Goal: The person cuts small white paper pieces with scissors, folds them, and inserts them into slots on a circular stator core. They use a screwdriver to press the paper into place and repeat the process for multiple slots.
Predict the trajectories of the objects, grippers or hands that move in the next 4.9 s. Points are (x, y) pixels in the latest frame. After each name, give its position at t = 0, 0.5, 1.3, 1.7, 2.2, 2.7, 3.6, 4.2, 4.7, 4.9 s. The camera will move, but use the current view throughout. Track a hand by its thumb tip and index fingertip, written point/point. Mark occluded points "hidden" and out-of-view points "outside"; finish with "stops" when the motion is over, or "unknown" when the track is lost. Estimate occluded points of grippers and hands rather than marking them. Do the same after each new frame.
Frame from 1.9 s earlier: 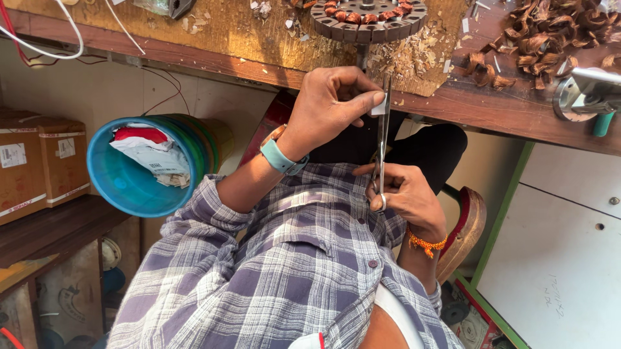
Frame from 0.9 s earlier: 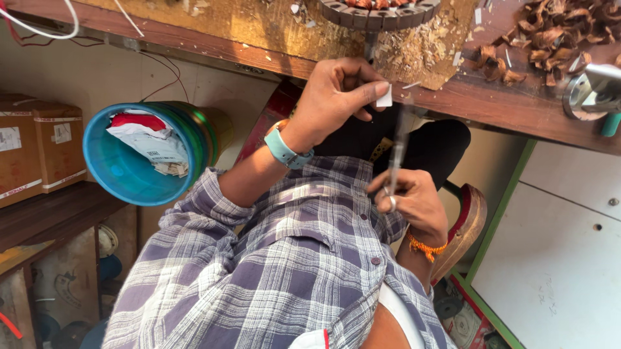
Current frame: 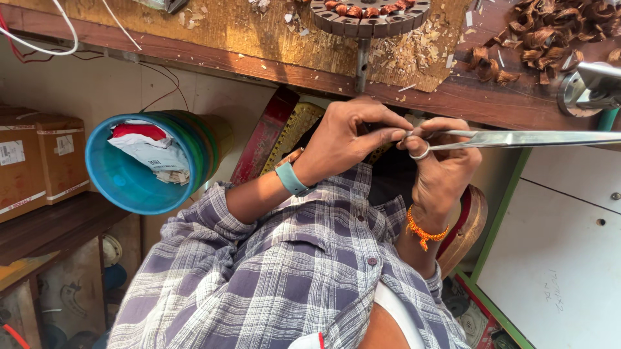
steel scissors: (506, 139) (390, 147) (386, 144) (458, 90) (434, 58) (439, 48) stops
small white paper piece: (408, 134) (391, 110) (385, 107) (365, 106) (362, 121) (373, 126) (389, 128) (385, 130) (395, 119) (393, 108)
left hand: (397, 135)/(405, 125) (387, 106)/(389, 99) (384, 100)/(383, 97) (353, 102)/(360, 103) (356, 119)/(355, 114) (362, 128)/(357, 124) (383, 130)/(380, 124) (382, 126)/(386, 119) (387, 127)/(394, 110) (378, 124)/(381, 112)
right hand: (406, 135)/(427, 123) (362, 208)/(357, 159) (363, 197)/(363, 179) (432, 144)/(442, 114) (436, 106)/(437, 89) (375, 130)/(382, 119) (389, 130)/(401, 119) (408, 136)/(401, 120) (407, 123)/(415, 110) (385, 111)/(401, 98)

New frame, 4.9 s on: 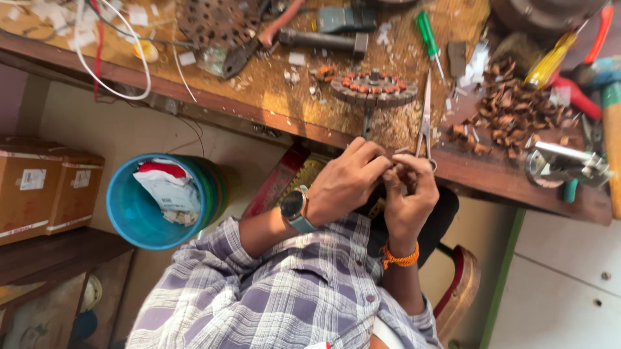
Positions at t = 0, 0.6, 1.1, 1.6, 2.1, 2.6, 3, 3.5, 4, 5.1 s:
small white paper piece: (393, 165) hidden hidden hidden hidden (399, 185) (399, 183) (395, 183) (391, 183) (442, 189)
circular stator core with copper windings: (374, 88) (374, 88) (374, 88) (374, 88) (374, 88) (374, 88) (374, 88) (374, 88) (374, 88) (388, 85)
left hand: (380, 176)/(384, 166) (386, 179)/(386, 164) (382, 217)/(411, 185) (411, 199)/(410, 186) (399, 190)/(393, 180) (395, 185)/(395, 183) (393, 183)/(389, 178) (394, 181)/(386, 173) (393, 199)/(389, 181) (368, 102)/(399, 73)
right hand: (387, 166)/(399, 158) (394, 172)/(403, 150) (381, 213)/(381, 200) (421, 186)/(420, 180) (400, 185)/(407, 180) (399, 188)/(407, 187) (401, 185)/(404, 177) (397, 173)/(398, 169) (397, 183)/(399, 178) (447, 193)/(438, 190)

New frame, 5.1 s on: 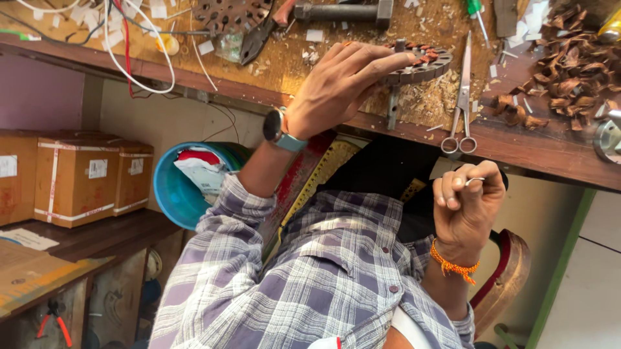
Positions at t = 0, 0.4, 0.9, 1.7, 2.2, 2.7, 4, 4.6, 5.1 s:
small white paper piece: (475, 180) (422, 141) (394, 125) (415, 111) (455, 109) (417, 84) (395, 109) (419, 109) (444, 86)
circular stator core with copper windings: (406, 64) (421, 58) (423, 64) (427, 63) (423, 66) (414, 56) (384, 82) (411, 75) (424, 73)
left hand: (386, 83)/(418, 49) (402, 90)/(440, 61) (406, 92)/(421, 57) (420, 87)/(427, 35) (419, 81)/(422, 51) (417, 76)/(427, 38) (387, 98)/(400, 67) (398, 92)/(415, 64) (422, 91)/(431, 65)
right hand: (481, 185)/(471, 181) (424, 135)/(430, 135) (399, 124)/(403, 122) (419, 110)/(421, 114) (459, 107)/(468, 105) (420, 82)/(428, 78) (397, 102)/(407, 105) (426, 98)/(430, 99) (446, 87)/(459, 85)

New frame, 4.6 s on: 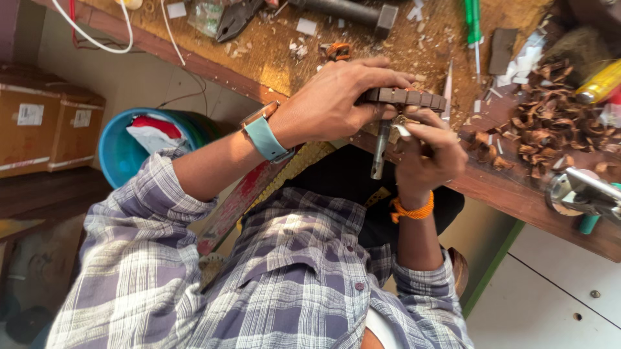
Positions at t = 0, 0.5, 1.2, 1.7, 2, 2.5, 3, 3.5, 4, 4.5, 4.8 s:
small white paper piece: (402, 131) (431, 114) (415, 119) (404, 120) (447, 117) (418, 103) (421, 103) (419, 98) (415, 105) (416, 108) (419, 109)
circular stator core with copper windings: (403, 100) (414, 101) (414, 100) (409, 91) (408, 87) (406, 87) (407, 91) (406, 89) (405, 95) (408, 98) (410, 98)
left hand: (384, 110)/(406, 84) (409, 115)/(422, 90) (406, 124)/(430, 75) (410, 101)/(425, 71) (416, 99)/(432, 70) (413, 98)/(423, 70) (416, 101)/(423, 73) (413, 109)/(416, 75) (396, 108)/(414, 90) (405, 113)/(417, 88) (405, 113)/(411, 90)
right hand: (410, 121)/(414, 123) (432, 115)/(446, 118) (425, 114)/(433, 119) (411, 115)/(420, 118) (447, 120)/(459, 121) (427, 103)/(426, 103) (429, 106)/(432, 99) (431, 101)/(432, 94) (425, 108)/(430, 107) (426, 113)/(426, 112) (431, 116)/(432, 114)

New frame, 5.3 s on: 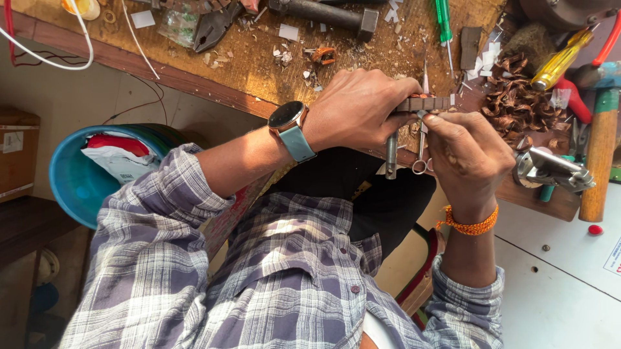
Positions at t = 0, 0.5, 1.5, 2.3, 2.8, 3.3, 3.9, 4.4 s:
small white paper piece: (421, 114) (419, 108) (428, 104) hidden hidden hidden (409, 124) (384, 131)
circular stator core with copper windings: (409, 105) (412, 98) (423, 94) (422, 96) (421, 93) (423, 92) (399, 113) (383, 117)
left hand: (410, 127)/(409, 97) (401, 108)/(395, 96) (417, 110)/(405, 89) (415, 105)/(402, 92) (416, 104)/(400, 97) (420, 106)/(407, 88) (405, 140)/(409, 95) (380, 133)/(374, 100)
right hand: (429, 124)/(432, 116) (428, 115)/(432, 110) (433, 113)/(438, 107) (439, 118)/(437, 109) (430, 113)/(432, 105) (431, 119)/(427, 106) (404, 130)/(430, 94) (387, 140)/(413, 102)

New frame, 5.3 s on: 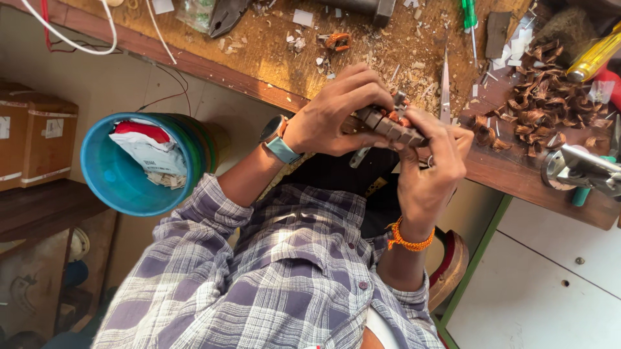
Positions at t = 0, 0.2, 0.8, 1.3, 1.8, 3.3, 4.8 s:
circular stator core with copper windings: (390, 123) (394, 122) (389, 116) (400, 108) (402, 112) (397, 111) (418, 63)
green-handled screwdriver: (470, 19) (470, 19) (470, 19) (470, 19) (470, 19) (470, 19) outside
left hand: (383, 144)/(387, 106) (385, 140)/(389, 106) (386, 129)/(382, 100) (395, 125)/(392, 89) (400, 128)/(405, 98) (385, 127)/(403, 86) (408, 77)/(453, 6)
right hand: (386, 132)/(412, 107) (388, 131)/(412, 113) (401, 125)/(414, 104) (413, 114)/(426, 95) (406, 119)/(416, 106) (405, 117)/(426, 93) outside

